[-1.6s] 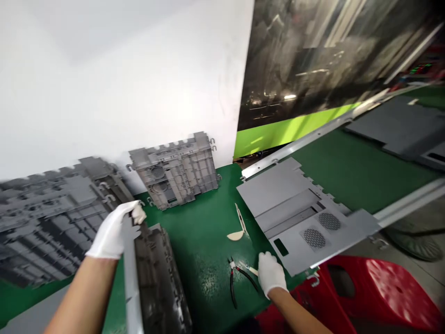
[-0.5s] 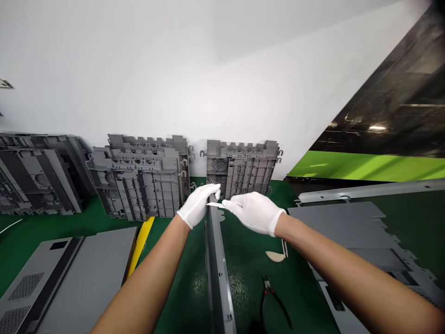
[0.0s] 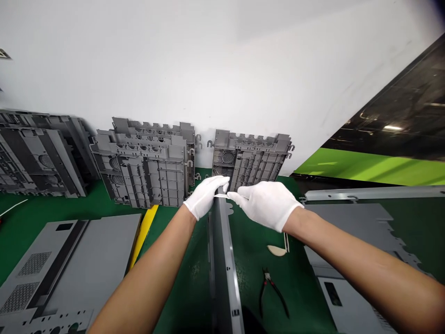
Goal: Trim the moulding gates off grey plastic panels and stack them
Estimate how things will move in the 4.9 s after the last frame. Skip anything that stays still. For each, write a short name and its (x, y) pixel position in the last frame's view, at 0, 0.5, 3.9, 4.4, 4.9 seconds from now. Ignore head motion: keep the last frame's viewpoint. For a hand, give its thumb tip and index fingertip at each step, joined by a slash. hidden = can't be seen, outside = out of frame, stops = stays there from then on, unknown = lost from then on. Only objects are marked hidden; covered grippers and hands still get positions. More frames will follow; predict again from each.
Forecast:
grey plastic panel: (224, 269) (224, 271) (237, 290) (247, 309) (269, 302)
slim metal trimming knife: (227, 196) (228, 196) hidden (299, 319) (266, 216)
left hand: (230, 178)/(225, 191) (230, 178)/(226, 192) (201, 219)/(201, 215) (239, 200)/(229, 210) (266, 197)/(258, 206)

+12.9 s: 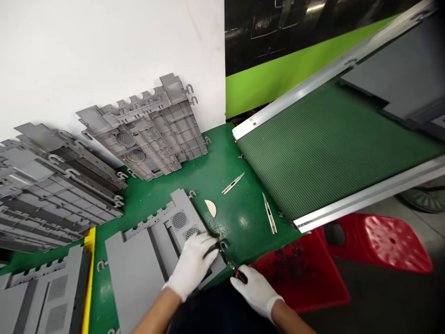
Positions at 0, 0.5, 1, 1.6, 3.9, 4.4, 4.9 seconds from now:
grey plastic panel: (159, 262) (168, 258) (167, 254) (168, 255) (177, 251) (166, 266) (156, 266)
red and black side cutters: (237, 272) (233, 263) (233, 263) (230, 259) (260, 293) (209, 226) (202, 221)
left hand: (214, 256)/(215, 254) (234, 241)/(219, 245) (233, 240)/(218, 244) (234, 241)/(219, 245) (202, 188)/(194, 190) (206, 201)/(199, 207) (204, 201)/(197, 207)
right hand: (235, 278)/(237, 279) (230, 265)/(233, 269) (230, 265)/(233, 268) (229, 261)/(234, 270) (257, 293)/(255, 287) (208, 228)/(211, 236) (198, 219)/(202, 229)

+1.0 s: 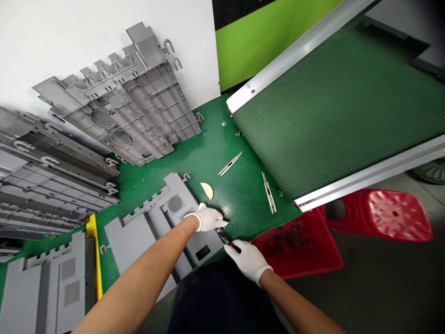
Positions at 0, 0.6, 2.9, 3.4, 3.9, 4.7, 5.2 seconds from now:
grey plastic panel: (160, 239) (161, 240) (172, 235) (161, 250) (151, 250) stops
red and black side cutters: (229, 243) (227, 240) (255, 270) (203, 210) (197, 204) stops
left hand: (229, 222)/(214, 227) (230, 223)/(215, 227) (195, 171)/(187, 174) (199, 184)/(193, 191) stops
right hand: (226, 246)/(230, 248) (225, 242)/(231, 249) (253, 271)/(251, 264) (202, 212)/(206, 219) (192, 203)/(198, 212) (191, 201)/(198, 211) (191, 199)/(198, 211)

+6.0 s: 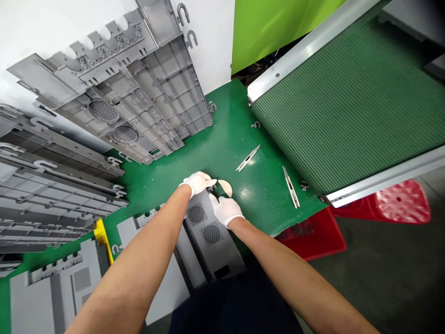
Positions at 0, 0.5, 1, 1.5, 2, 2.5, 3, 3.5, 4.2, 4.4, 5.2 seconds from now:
grey plastic panel: (178, 258) (181, 244) (183, 247) (185, 250) (187, 252) (198, 252) (202, 251) (200, 249) (199, 251) stops
red and black side cutters: (214, 197) (260, 223) (289, 256) (284, 226) (276, 245) (255, 231) (255, 227) (253, 226) (251, 224) stops
left hand: (218, 181)/(211, 188) (255, 189)/(251, 192) unknown
right hand: (211, 196)/(218, 206) (262, 219)/(258, 236) (296, 255)/(291, 273) (287, 228)/(282, 240) (270, 250)/(267, 249) (253, 236)/(258, 238) (253, 231)/(258, 235) (251, 230)/(256, 234) (249, 230)/(256, 230) (249, 228)/(257, 229) (248, 225)/(253, 233)

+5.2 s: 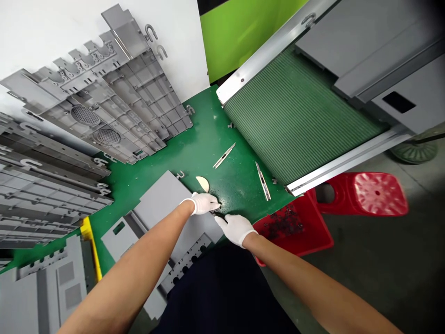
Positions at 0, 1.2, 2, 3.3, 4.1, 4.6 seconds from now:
grey plastic panel: (163, 241) (162, 241) (165, 240) (156, 246) (152, 245) (152, 245)
red and black side cutters: (221, 216) (220, 215) (243, 245) (190, 197) (187, 194) (188, 193)
left hand: (220, 205)/(214, 211) (220, 207)/(215, 210) (188, 171)/(181, 177) (192, 184)/(189, 189) stops
right hand: (217, 217)/(226, 226) (217, 218)/(226, 223) (241, 246)/(240, 251) (187, 198)/(194, 207) (184, 195)/(192, 204) (184, 193)/(194, 202)

